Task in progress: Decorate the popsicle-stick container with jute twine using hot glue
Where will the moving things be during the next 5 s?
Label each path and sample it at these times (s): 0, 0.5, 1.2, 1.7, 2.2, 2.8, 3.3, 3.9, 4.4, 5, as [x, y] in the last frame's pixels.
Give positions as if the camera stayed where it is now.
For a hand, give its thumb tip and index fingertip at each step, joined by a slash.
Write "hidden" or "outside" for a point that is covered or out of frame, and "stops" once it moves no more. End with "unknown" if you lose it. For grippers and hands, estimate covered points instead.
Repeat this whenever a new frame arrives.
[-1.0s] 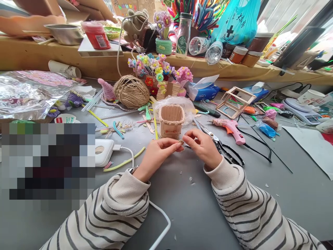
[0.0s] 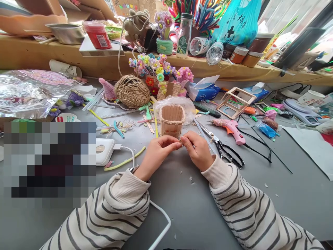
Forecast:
short piece of jute twine: [181, 140] [180, 140] [179, 140] [172, 134] [176, 137] [177, 139] [177, 139] [177, 139] [178, 139] [175, 136]
left hand: [183, 144]/[180, 144] [182, 144]/[180, 145] [181, 144]/[180, 145] [174, 137]/[173, 139] [177, 142]/[176, 145] [180, 144]/[178, 146] [180, 144]/[174, 139] [179, 142]/[176, 140] [180, 143]/[179, 145] [176, 139]/[175, 143]
right hand: [182, 138]/[182, 146] [184, 137]/[183, 146] [180, 138]/[183, 144] [173, 143]/[174, 143] [179, 137]/[179, 141] [179, 139]/[179, 144] [180, 138]/[180, 143] [178, 138]/[179, 144] [179, 138]/[180, 145] [182, 136]/[177, 140]

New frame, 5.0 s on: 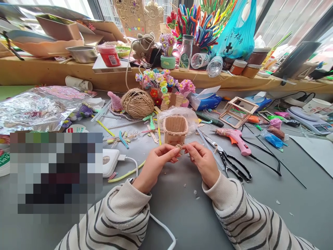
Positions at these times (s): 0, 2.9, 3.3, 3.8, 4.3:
short piece of jute twine: [179, 147] [168, 142] [169, 143] [167, 147] [170, 147]
left hand: [180, 150]/[179, 153] [170, 144]/[169, 146] [169, 146]/[169, 146] [162, 142]/[161, 143] [164, 142]/[164, 144]

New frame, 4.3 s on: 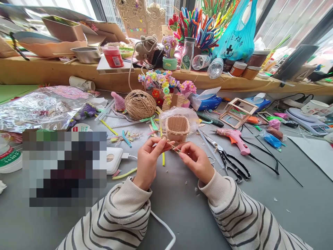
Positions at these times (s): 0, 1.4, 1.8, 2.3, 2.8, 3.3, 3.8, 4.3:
short piece of jute twine: [172, 146] [179, 146] [175, 143] [170, 138] stops
left hand: [167, 141]/[166, 142] [180, 151]/[181, 153] [175, 145]/[176, 148] [170, 140]/[172, 143] [170, 140]/[172, 143] [168, 140]/[168, 141] stops
right hand: [180, 154]/[183, 156] [177, 133]/[181, 132] [173, 127]/[179, 131] [185, 127]/[185, 130] [185, 125]/[184, 128] [188, 122]/[185, 124] stops

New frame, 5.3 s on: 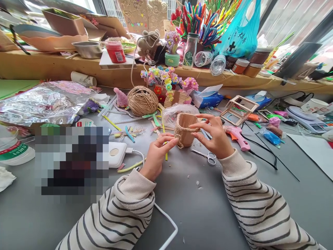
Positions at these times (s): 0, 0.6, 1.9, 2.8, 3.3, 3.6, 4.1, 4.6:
short piece of jute twine: [177, 137] [184, 145] [180, 140] [182, 143] [181, 145] stops
left hand: [177, 140]/[177, 141] [186, 148]/[186, 151] [180, 142]/[177, 135] [184, 148]/[179, 140] [184, 148]/[176, 139] [183, 150]/[176, 140] [182, 150]/[175, 140] [181, 147]/[172, 137]
right hand: [194, 133]/[192, 127] [187, 144]/[187, 146] [185, 145]/[184, 146] [185, 143]/[184, 145] [183, 145]/[183, 147] [182, 148]/[181, 151] [182, 149]/[182, 150] [184, 149]/[184, 148]

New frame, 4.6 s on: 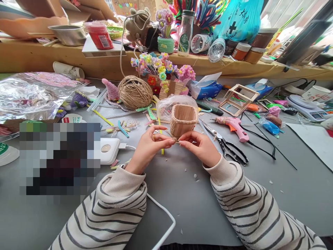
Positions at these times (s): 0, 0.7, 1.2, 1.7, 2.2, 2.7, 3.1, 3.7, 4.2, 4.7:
pink hot glue gun: [234, 125] [232, 123] [232, 122] [234, 116] [238, 114] [253, 110] [227, 122] [209, 128] stops
right hand: [180, 142]/[180, 141] [234, 129]/[238, 130] [229, 126]/[237, 126] [231, 122]/[241, 116] [237, 121]/[244, 115] [244, 119]/[258, 112] [219, 131]/[234, 123] [205, 136]/[219, 128] [204, 136]/[217, 129] [203, 136]/[216, 129]

